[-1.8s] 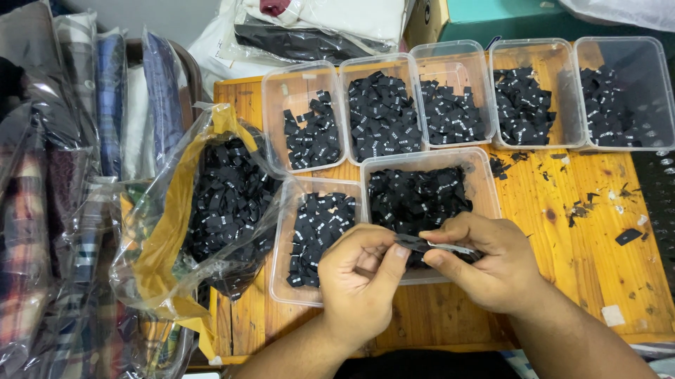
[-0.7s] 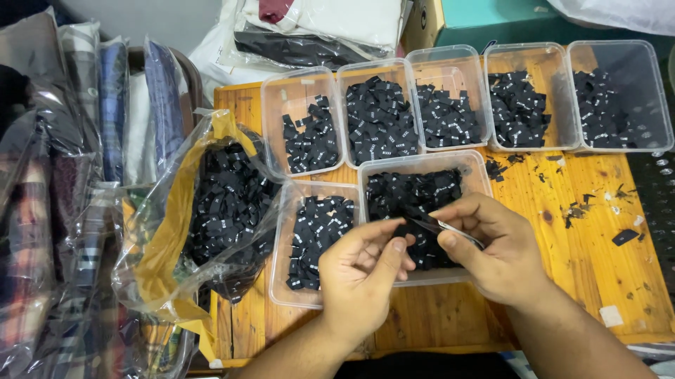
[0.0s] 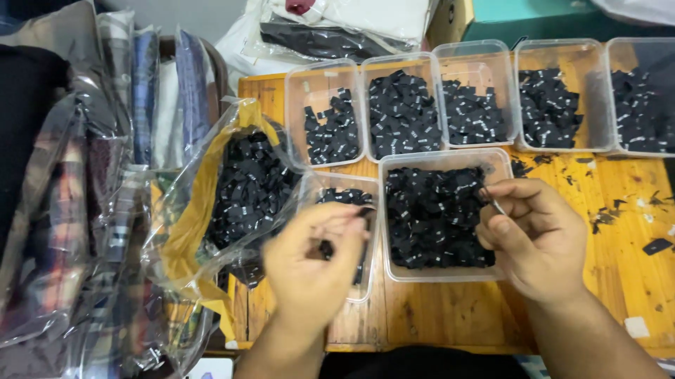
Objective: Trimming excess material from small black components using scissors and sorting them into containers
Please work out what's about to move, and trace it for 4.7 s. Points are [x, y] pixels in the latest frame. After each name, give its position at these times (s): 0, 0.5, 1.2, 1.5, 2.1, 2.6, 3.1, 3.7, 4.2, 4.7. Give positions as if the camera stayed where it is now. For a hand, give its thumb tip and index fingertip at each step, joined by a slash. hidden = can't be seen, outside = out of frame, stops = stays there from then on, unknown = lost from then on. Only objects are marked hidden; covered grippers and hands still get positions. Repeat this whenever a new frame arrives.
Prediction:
metal thread snips: [496, 204] [489, 206] [468, 246] [458, 245] [421, 218] [375, 143] [374, 119] [525, 174] [506, 193] [502, 198]
small black fabric size label: [365, 214] [380, 225] [412, 234] [408, 234] [382, 207] hidden hidden hidden hidden hidden
left hand: [361, 225]/[356, 211] [378, 231]/[381, 222] [401, 247]/[403, 218] [397, 246]/[402, 218] [373, 223]/[379, 199] [345, 224]/[332, 173] [351, 226]/[347, 186] [383, 216]/[389, 205] [397, 207]/[395, 210] [396, 202]/[398, 201]
right hand: [496, 218]/[493, 196] [488, 217]/[488, 197] [448, 248]/[436, 239] [440, 248]/[425, 238] [411, 226]/[392, 212] [379, 152]/[352, 140] [380, 128]/[353, 113] [507, 180]/[514, 163] [490, 194]/[489, 177] [497, 207]/[489, 181]

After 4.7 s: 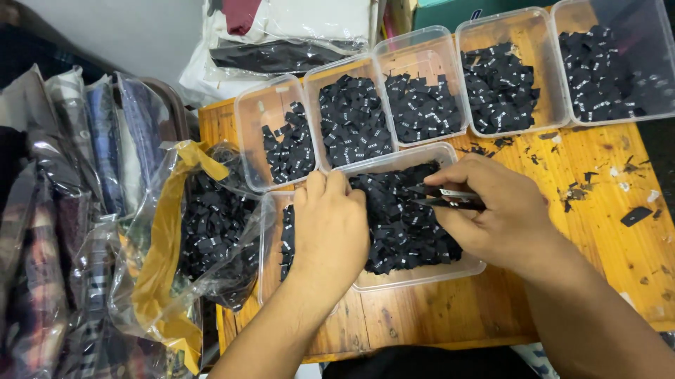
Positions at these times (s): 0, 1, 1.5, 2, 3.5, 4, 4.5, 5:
metal thread snips: [445, 197] [430, 229] [417, 223] [424, 230] [405, 251] [406, 252] stops
small black fabric size label: hidden [393, 239] [371, 225] [358, 233] [363, 242] stops
left hand: [349, 213]/[352, 212] [392, 255]/[377, 224] [364, 249]/[354, 228] [350, 240]/[355, 226] [358, 247]/[360, 242] [359, 248]/[361, 243] stops
right hand: [442, 207]/[430, 182] [411, 244]/[411, 241] [425, 226]/[396, 219] [421, 241]/[411, 217] [400, 265]/[396, 240] [400, 265]/[397, 241] [400, 269]/[396, 240] [397, 272]/[395, 244]

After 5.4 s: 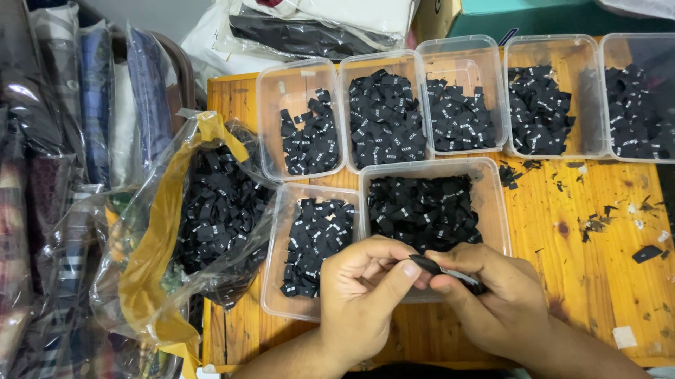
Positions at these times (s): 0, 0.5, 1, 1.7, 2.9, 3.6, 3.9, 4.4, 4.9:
metal thread snips: [447, 273] [464, 252] [465, 244] [457, 245] [446, 267] [446, 269] [445, 269] [468, 250] [429, 188]
left hand: [414, 265]/[413, 262] [414, 268]/[395, 272] [428, 270]/[421, 264] [424, 262]/[418, 245] [407, 259]/[409, 260] [410, 262]/[410, 262] [412, 263]/[411, 265] [413, 258]/[420, 246] [345, 257]/[341, 222]
right hand: [441, 286]/[436, 259] [461, 267]/[462, 238] [463, 258]/[465, 234] [461, 253]/[455, 241] [440, 286]/[440, 255] [439, 285]/[438, 257] [437, 283]/[440, 261] [459, 265]/[458, 234] [401, 204]/[407, 203]

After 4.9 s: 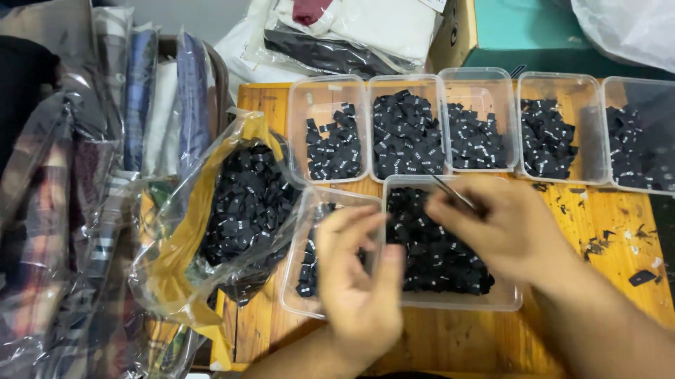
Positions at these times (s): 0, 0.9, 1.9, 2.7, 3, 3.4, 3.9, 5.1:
metal thread snips: [456, 196] [434, 213] [432, 210] [463, 254] [460, 255] [452, 258] [462, 269] [464, 270]
small black fabric size label: hidden hidden hidden [404, 243] [412, 246] [414, 251] [423, 260] [426, 260]
left hand: [389, 248]/[384, 217] [318, 261]/[311, 228] [328, 258]/[326, 233] [403, 250]/[406, 243] [407, 252]/[411, 242] [412, 256]/[414, 257] [415, 261]/[420, 260] [421, 262]/[421, 265]
right hand: [429, 209]/[433, 209] [428, 223]/[420, 207] [416, 223]/[421, 215] [447, 271]/[447, 235] [474, 268]/[457, 249] [471, 270]/[455, 261] [466, 282]/[461, 263] [469, 279]/[461, 267]

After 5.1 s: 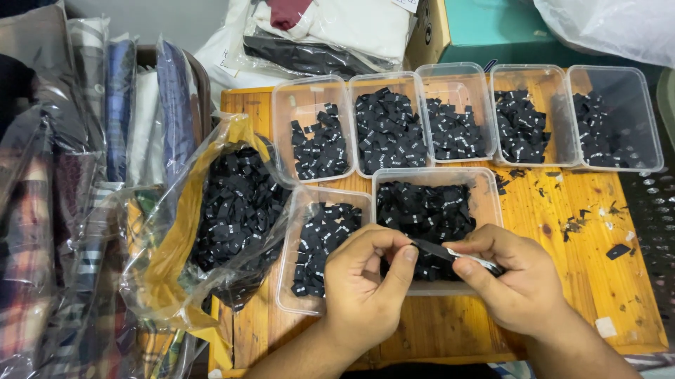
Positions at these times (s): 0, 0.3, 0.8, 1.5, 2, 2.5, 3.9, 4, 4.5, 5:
metal thread snips: [454, 255] [449, 255] [451, 256] [451, 256] [447, 256] [446, 255] [451, 254] [451, 254] [451, 254] [467, 241]
right hand: [458, 263]/[450, 252] [453, 267]/[449, 253] [454, 266]/[450, 253] [454, 266]/[449, 253] [452, 266]/[444, 253] [449, 265]/[442, 250] [452, 264]/[451, 252] [454, 264]/[451, 251] [453, 265]/[449, 251] [472, 249]/[466, 238]

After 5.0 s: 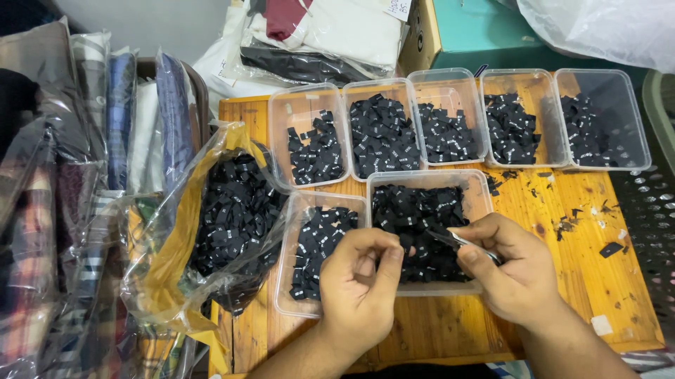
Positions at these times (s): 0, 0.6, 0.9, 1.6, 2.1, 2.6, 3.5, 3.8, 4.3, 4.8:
metal thread snips: [460, 242] [465, 235] [468, 236] [456, 239] [425, 247] [424, 252] [422, 254] [423, 255] [435, 242] [456, 239]
small black fabric size label: [404, 243] [422, 249] [425, 252] [419, 252] [400, 235] [400, 240] [398, 244] [399, 243] [401, 239] [422, 254]
left hand: [396, 251]/[396, 245] [410, 260]/[421, 227] [413, 264]/[425, 228] [415, 255]/[411, 251] [394, 240]/[396, 228] [394, 244]/[397, 237] [394, 249]/[396, 243] [394, 249]/[396, 245] [394, 245]/[398, 234] [421, 265]/[415, 230]
right hand: [465, 250]/[458, 239] [447, 251]/[444, 239] [447, 246]/[448, 237] [467, 250]/[439, 244] [438, 259]/[419, 264] [426, 266]/[412, 260] [425, 269]/[418, 265] [425, 270]/[420, 266] [445, 257]/[430, 260] [433, 253]/[438, 253]

